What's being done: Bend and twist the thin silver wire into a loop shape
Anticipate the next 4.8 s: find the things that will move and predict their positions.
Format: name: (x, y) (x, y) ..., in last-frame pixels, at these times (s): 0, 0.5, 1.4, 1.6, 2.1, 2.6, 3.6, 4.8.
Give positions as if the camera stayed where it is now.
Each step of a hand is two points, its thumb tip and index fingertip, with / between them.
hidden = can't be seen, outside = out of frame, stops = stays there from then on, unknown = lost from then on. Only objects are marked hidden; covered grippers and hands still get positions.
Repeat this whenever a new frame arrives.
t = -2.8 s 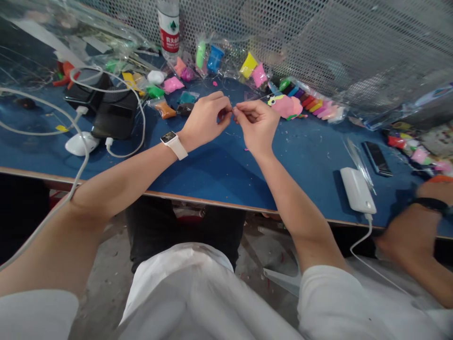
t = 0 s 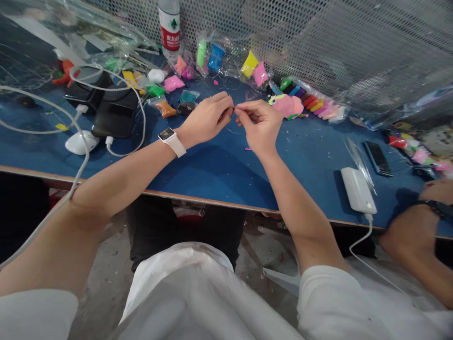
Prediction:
thin silver wire: (234, 119) (235, 119) (238, 125) (238, 126) (238, 135) (238, 132) (240, 122) (240, 120)
left hand: (229, 111)/(231, 118) (229, 114)/(228, 120) (230, 116)/(230, 121) (230, 118)/(232, 125) (229, 118)/(231, 125) (227, 116)/(228, 123) (230, 103)/(229, 115) (239, 107)/(237, 107)
right hand: (237, 110)/(234, 109) (235, 111)/(232, 108) (241, 92)/(243, 120) (241, 101)/(246, 124) (232, 123)/(243, 124) (229, 121)/(240, 116) (227, 115)/(238, 114) (240, 105)/(239, 107)

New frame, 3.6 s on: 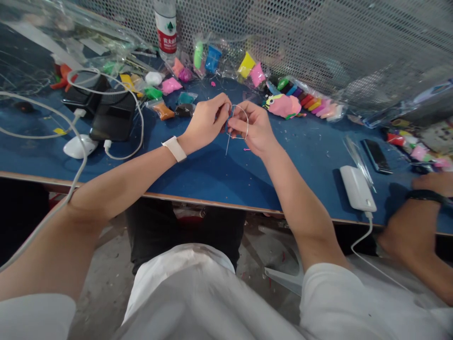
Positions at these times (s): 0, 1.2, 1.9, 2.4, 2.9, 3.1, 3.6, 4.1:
left hand: (227, 105)/(227, 117) (236, 109)/(234, 108) (228, 106)/(227, 111) (232, 107)/(231, 112) (236, 105)/(231, 110) (233, 105)/(233, 111) (233, 108)/(231, 115) (231, 114)/(228, 120)
right hand: (224, 117)/(235, 115) (237, 107)/(236, 108) (232, 108)/(229, 109) (237, 107)/(238, 102) (231, 113)/(232, 120) (232, 114)/(233, 117) (234, 115)/(235, 107) (232, 114)/(236, 113)

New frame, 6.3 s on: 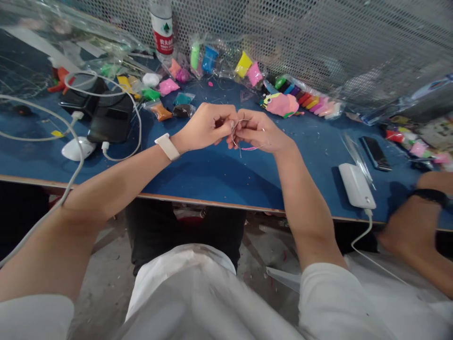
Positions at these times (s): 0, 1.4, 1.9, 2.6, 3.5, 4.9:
thin silver wire: (236, 134) (244, 129) (243, 123) (248, 123) (231, 129) (234, 130)
left hand: (239, 125)/(230, 133) (235, 123)/(226, 130) (243, 115)/(233, 124) (240, 109)/(234, 123) (227, 124)/(229, 129) (223, 125)/(225, 127)
right hand: (233, 133)/(237, 130) (232, 117)/(235, 117) (231, 114)/(235, 115) (235, 110)/(239, 111) (233, 119)/(239, 130) (225, 111)/(232, 113)

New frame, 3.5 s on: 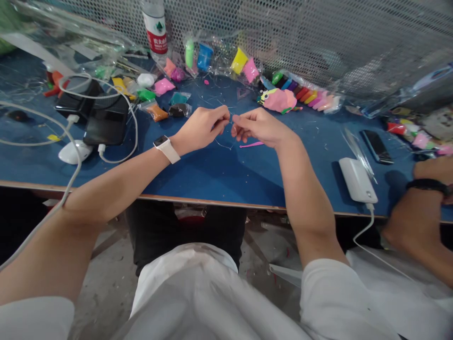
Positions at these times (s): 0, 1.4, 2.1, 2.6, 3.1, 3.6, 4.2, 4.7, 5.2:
thin silver wire: (228, 127) (231, 128) (231, 121) (231, 115) (234, 111) (233, 111) (233, 112) (237, 103) (237, 100)
left hand: (224, 122)/(225, 128) (219, 123)/(222, 125) (227, 119)/(225, 122) (231, 115)/(225, 121) (237, 116)/(228, 122) (234, 113)/(229, 117) (228, 110)/(228, 113) (225, 113)/(229, 117) (230, 114)/(228, 121)
right hand: (229, 117)/(236, 128) (221, 109)/(228, 111) (229, 101)/(233, 107) (229, 106)/(234, 107) (234, 107)/(235, 106) (233, 110)/(235, 112) (234, 111)/(235, 107) (238, 109)/(233, 108) (234, 108)/(230, 107)

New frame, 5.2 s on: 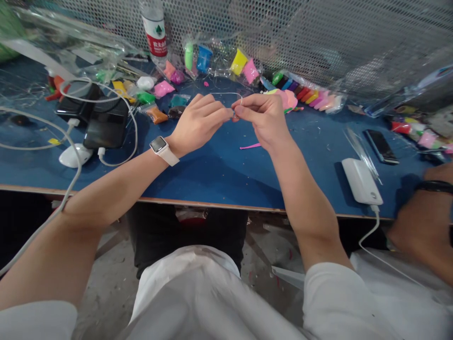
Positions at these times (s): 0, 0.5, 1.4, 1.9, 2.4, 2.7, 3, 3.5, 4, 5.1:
thin silver wire: (236, 102) (234, 102) (234, 108) (231, 109) (232, 107) (233, 107) (231, 108) (231, 112) stops
left hand: (229, 116)/(227, 123) (231, 115)/(228, 118) (236, 109)/(226, 116) (232, 108)/(226, 114) (235, 105)/(228, 113) (234, 107)/(230, 109) (234, 111)/(227, 106) (224, 113)/(227, 109) (225, 114)/(226, 112) (236, 113)/(230, 114)
right hand: (233, 110)/(230, 108) (236, 107)/(233, 98) (235, 107)/(236, 107) (229, 109)/(230, 113) (234, 108)/(234, 119) (235, 107)/(234, 116) (231, 113)/(233, 116) (231, 110)/(234, 111) (225, 109)/(231, 111) (231, 95)/(234, 117)

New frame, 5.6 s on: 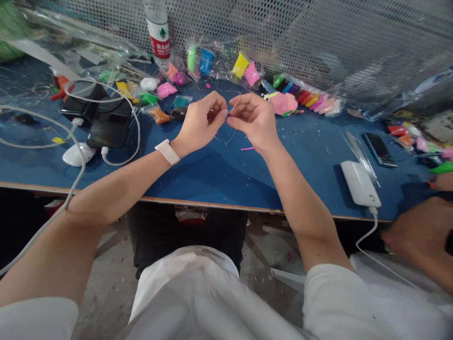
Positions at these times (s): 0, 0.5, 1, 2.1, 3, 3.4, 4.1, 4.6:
thin silver wire: (229, 123) (236, 111) (231, 110) (232, 118) (232, 128) (233, 129) (231, 126) (228, 124)
left hand: (233, 109)/(223, 116) (232, 102)/(225, 117) (229, 100)/(225, 110) (227, 114)/(227, 117) (227, 118)/(229, 121) (227, 118)/(228, 122) (228, 115)/(229, 122) (223, 116)/(225, 120)
right hand: (223, 119)/(230, 106) (232, 108)/(231, 109) (236, 112)/(227, 109) (236, 102)/(232, 95) (233, 106)/(224, 106) (235, 104)/(226, 106) (228, 123)/(229, 109) (236, 115)/(229, 114)

